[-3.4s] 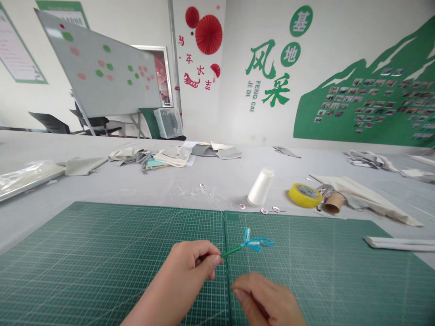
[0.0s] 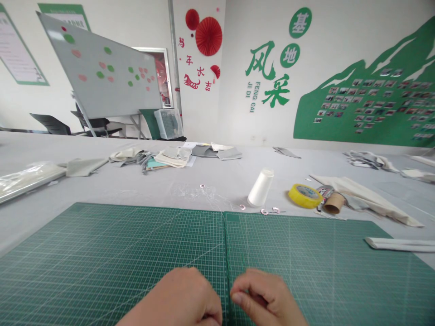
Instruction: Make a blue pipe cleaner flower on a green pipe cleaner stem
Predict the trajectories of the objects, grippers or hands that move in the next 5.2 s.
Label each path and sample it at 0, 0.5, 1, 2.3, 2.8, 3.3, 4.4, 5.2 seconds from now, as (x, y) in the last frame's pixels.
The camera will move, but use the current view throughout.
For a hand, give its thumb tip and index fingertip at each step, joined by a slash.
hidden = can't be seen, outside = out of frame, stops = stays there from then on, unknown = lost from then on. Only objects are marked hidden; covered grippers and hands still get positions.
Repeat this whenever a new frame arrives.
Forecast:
blue pipe cleaner flower with green stem: hidden (239, 263) (246, 253) (237, 285) (248, 257) (254, 270) (247, 246) (247, 245)
left hand: outside (209, 266)/(206, 292) (219, 261)/(219, 279) (206, 284)/(206, 308) (215, 264)/(212, 288) (223, 279)/(224, 294) (229, 258)/(231, 264) (230, 256)/(232, 263)

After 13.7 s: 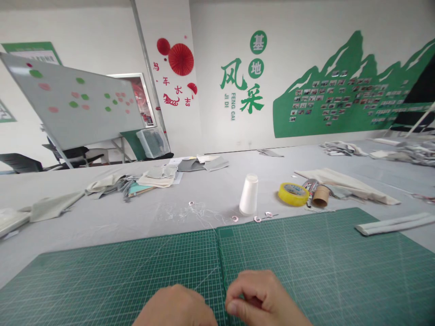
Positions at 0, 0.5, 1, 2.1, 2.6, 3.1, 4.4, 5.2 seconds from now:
blue pipe cleaner flower with green stem: hidden hidden (241, 260) hidden hidden (243, 262) (219, 254) (236, 255)

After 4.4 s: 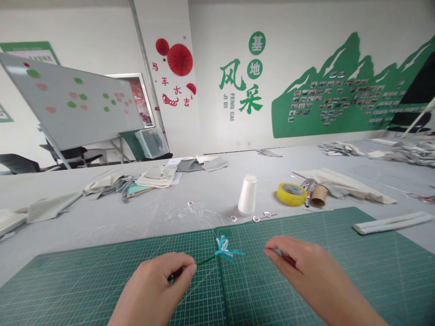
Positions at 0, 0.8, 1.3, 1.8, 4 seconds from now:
blue pipe cleaner flower with green stem: (217, 254) (234, 255) (247, 262) (246, 256) (243, 258)
left hand: (194, 263)/(194, 284) (210, 270)/(212, 287) (225, 285)/(222, 299) (225, 282)/(217, 291) (210, 276)/(213, 290)
right hand: (268, 248)/(266, 261) (227, 303)/(219, 266) (233, 283)/(230, 295) unknown

